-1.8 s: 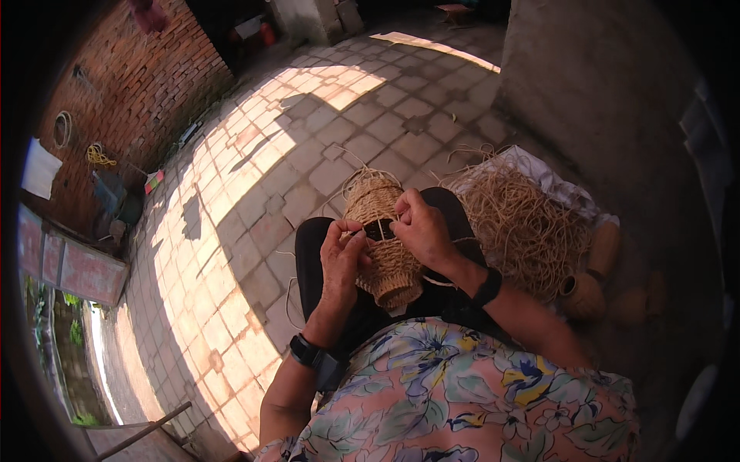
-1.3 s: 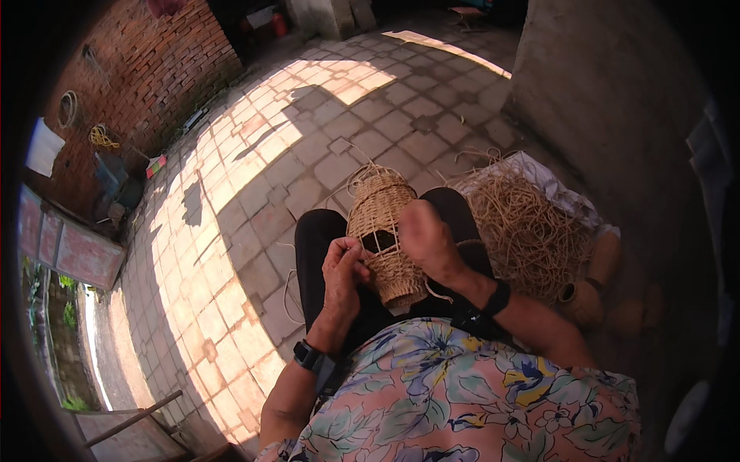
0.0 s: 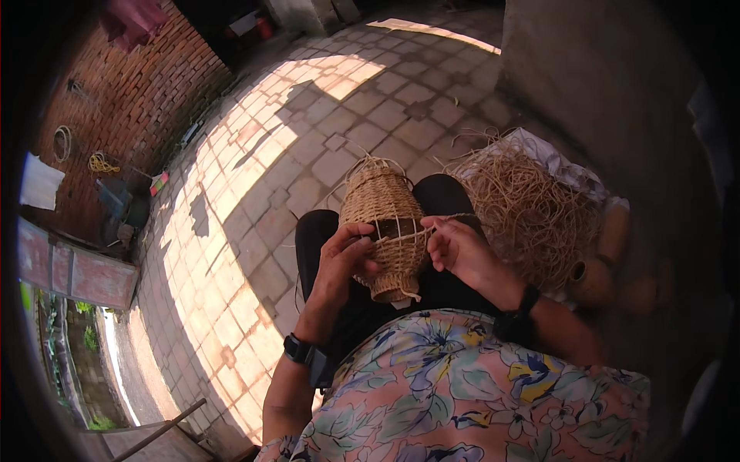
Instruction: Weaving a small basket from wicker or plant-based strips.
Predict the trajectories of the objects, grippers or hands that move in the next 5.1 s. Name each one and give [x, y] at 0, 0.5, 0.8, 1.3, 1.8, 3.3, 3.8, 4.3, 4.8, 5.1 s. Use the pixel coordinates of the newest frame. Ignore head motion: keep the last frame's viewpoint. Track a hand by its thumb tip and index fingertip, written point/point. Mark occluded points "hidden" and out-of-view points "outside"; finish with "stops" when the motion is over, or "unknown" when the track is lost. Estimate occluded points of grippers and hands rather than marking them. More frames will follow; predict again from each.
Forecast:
twisted straw strand: [419, 233] [416, 232] [415, 190] [418, 188] [446, 235] [417, 189] [417, 190] [413, 189] [394, 195] [399, 218]
left hand: [369, 243]/[372, 232] [387, 242]/[382, 233] [387, 236]/[383, 226] [386, 237]/[381, 226] [384, 238]/[378, 226] [374, 239]/[363, 244] [366, 241]/[362, 244] [388, 233]/[389, 222] [381, 225]/[378, 225] [356, 229]/[355, 231]
right hand: [437, 223]/[425, 238] [432, 222]/[432, 228] [398, 212]/[400, 214] [402, 233]/[406, 219] [543, 228]/[552, 229] [382, 231]/[386, 226] [438, 212]/[437, 206] [425, 212]/[434, 212] [409, 215]/[416, 202] [415, 215]/[423, 202]

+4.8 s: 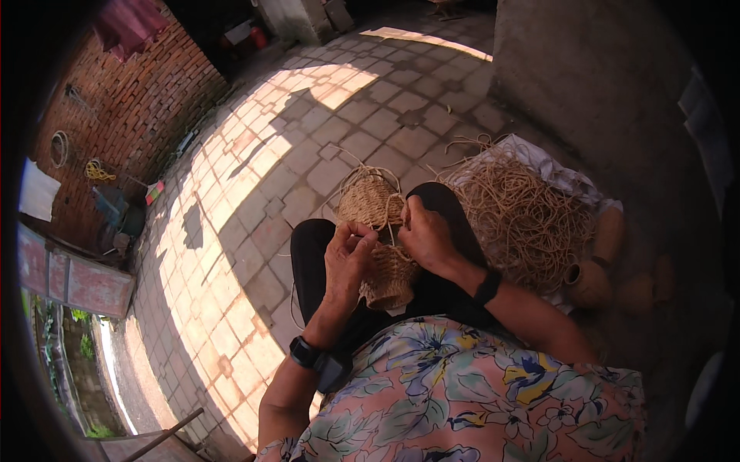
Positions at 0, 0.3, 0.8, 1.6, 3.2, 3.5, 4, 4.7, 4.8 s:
twisted straw strand: [388, 208] [394, 230] [440, 222] [446, 223] [389, 256] [426, 230] [445, 240] [432, 231] [433, 232]
left hand: [375, 237]/[373, 237] [351, 241]/[350, 244] [351, 242]/[350, 245] [358, 232]/[357, 225] [329, 256]/[340, 254] [322, 254]/[332, 253] [347, 248]/[344, 247] [353, 243]/[355, 237] [357, 237]/[357, 230]
right hand: [404, 227]/[410, 214] [409, 227]/[417, 214] [496, 221]/[492, 222] [503, 205]/[498, 204] [408, 244]/[419, 245] [448, 229]/[454, 236] [497, 252]/[496, 262] [514, 207]/[508, 210] [510, 212]/[504, 216]

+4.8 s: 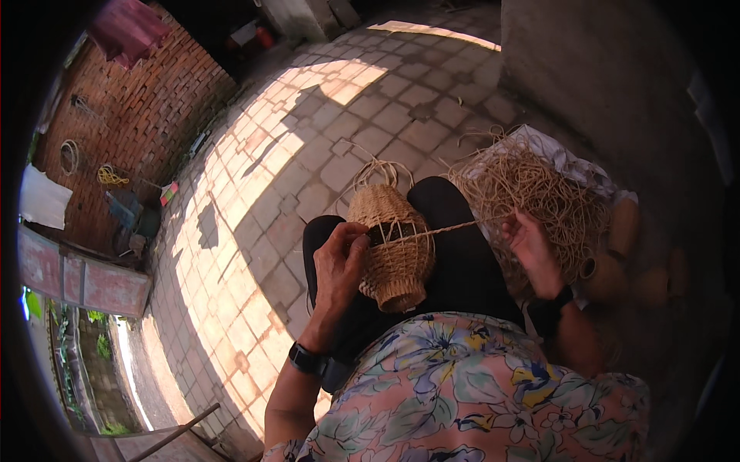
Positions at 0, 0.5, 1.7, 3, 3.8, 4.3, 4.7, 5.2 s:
twisted straw strand: [442, 230] [443, 217] [447, 229] [440, 208] [406, 180] [407, 179] [431, 214] [445, 226]
left hand: [364, 237]/[365, 230] [373, 238]/[372, 229] [363, 245]/[355, 236] [361, 243]/[359, 234] [385, 233]/[383, 224] [383, 238]/[382, 232] [369, 241]/[367, 234] [399, 236]/[401, 224]
right hand: [520, 207]/[514, 211] [447, 206]/[447, 210] [494, 211]/[495, 216] [478, 218]/[483, 218] [404, 220]/[417, 215] [407, 225]/[413, 211] [456, 211]/[459, 208] [482, 212]/[483, 219]

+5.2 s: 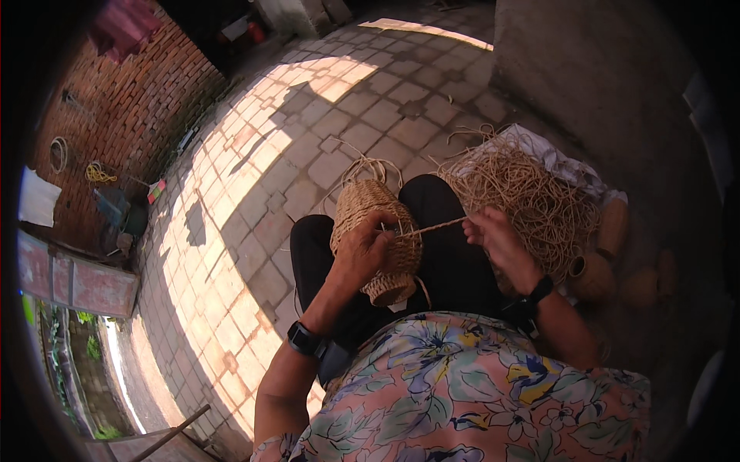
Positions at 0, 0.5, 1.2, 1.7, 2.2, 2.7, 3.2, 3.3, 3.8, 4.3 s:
twisted straw strand: [434, 226] [400, 186] [410, 211] [434, 212] [382, 208] [377, 217] [381, 227] [380, 237] [410, 202] [399, 176]
left hand: [388, 236]/[389, 224] [378, 237]/[375, 228] [339, 234]/[333, 226] [379, 239]/[382, 229] [371, 245]/[370, 241] [368, 243]/[366, 236] [367, 249]/[372, 247] [368, 253]/[374, 251] [365, 246]/[372, 255] [367, 247]/[369, 258]
right hand: [471, 212]/[472, 219] [401, 221]/[411, 216] [439, 216]/[443, 217] [426, 230]/[419, 222] [383, 229]/[386, 227] [388, 230]/[387, 227] [388, 241]/[390, 240] [387, 247]/[390, 245] [399, 218]/[391, 231] [382, 210]/[380, 208]

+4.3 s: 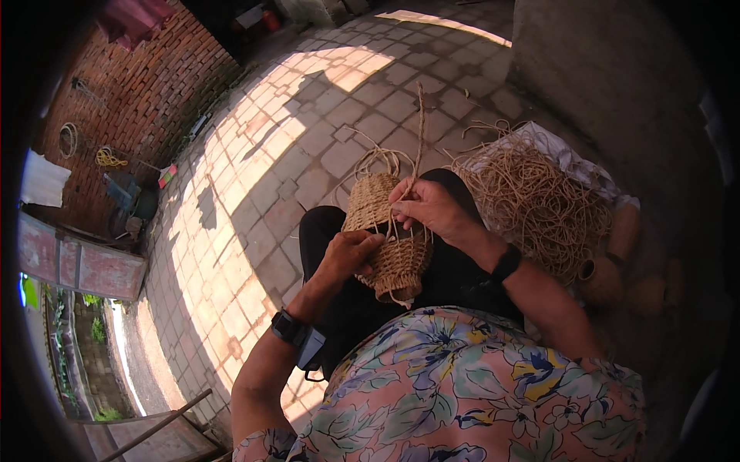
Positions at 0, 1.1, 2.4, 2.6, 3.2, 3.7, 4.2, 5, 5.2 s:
twisted straw strand: [416, 167] [355, 203] [362, 207] [362, 206] hidden hidden hidden hidden hidden
long twisted straw strand: hidden hidden [494, 103] [379, 133] [399, 194] [490, 122] [399, 214] [442, 186] [452, 189]
left hand: [380, 237]/[381, 248] [362, 245]/[358, 265] [362, 237]/[362, 246] [364, 239]/[361, 236] [152, 264]/[157, 255] [185, 224]/[187, 213] [337, 209]/[348, 207] [377, 214]/[382, 203] [395, 231]/[402, 216]
right hand: [398, 201]/[395, 199] [532, 243]/[530, 247] [501, 136]/[491, 129] [439, 190]/[428, 183] [573, 174]/[567, 173] [649, 106]/[651, 101] [453, 225]/[443, 222] [456, 213]/[451, 217] [466, 213]/[461, 213]

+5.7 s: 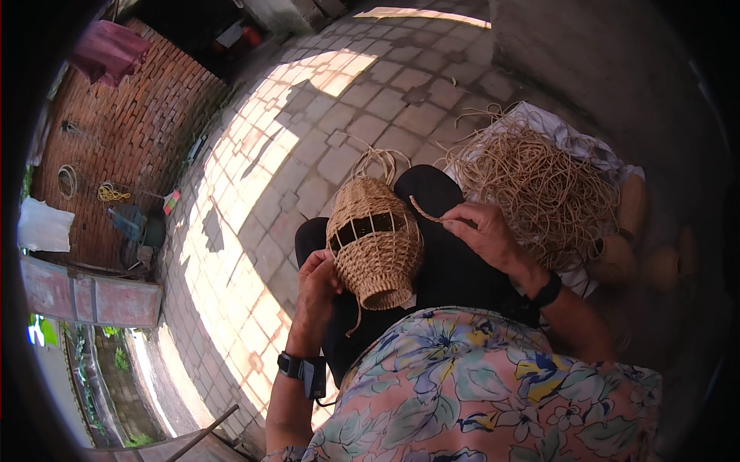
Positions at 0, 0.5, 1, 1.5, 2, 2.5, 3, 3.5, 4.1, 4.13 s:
partly woven wicker basket: [375, 240] [367, 248] [363, 247] [366, 247] [363, 250] [359, 252] [360, 253] [362, 252] [373, 249] [372, 250]
long twisted straw strand: [425, 214] [418, 241] [412, 241] [379, 223] [366, 224] [340, 230] [343, 231] [316, 253] [430, 251] [429, 252]
left hand: [329, 257]/[333, 257] [377, 237]/[386, 221] [380, 221]/[398, 208] [348, 223]/[344, 193] [343, 227]/[351, 198] [326, 244]/[319, 213] [330, 247]/[324, 222] [313, 276]/[310, 262] [398, 259]/[396, 247] [399, 261]/[397, 248]
right hand: [450, 224]/[446, 222] [435, 240]/[435, 237] [422, 237]/[421, 229] [398, 227]/[399, 223] [382, 223]/[382, 217] [359, 226]/[355, 220] [359, 236]/[346, 222] [369, 230]/[353, 210] [373, 214]/[366, 195] [361, 221]/[353, 204]

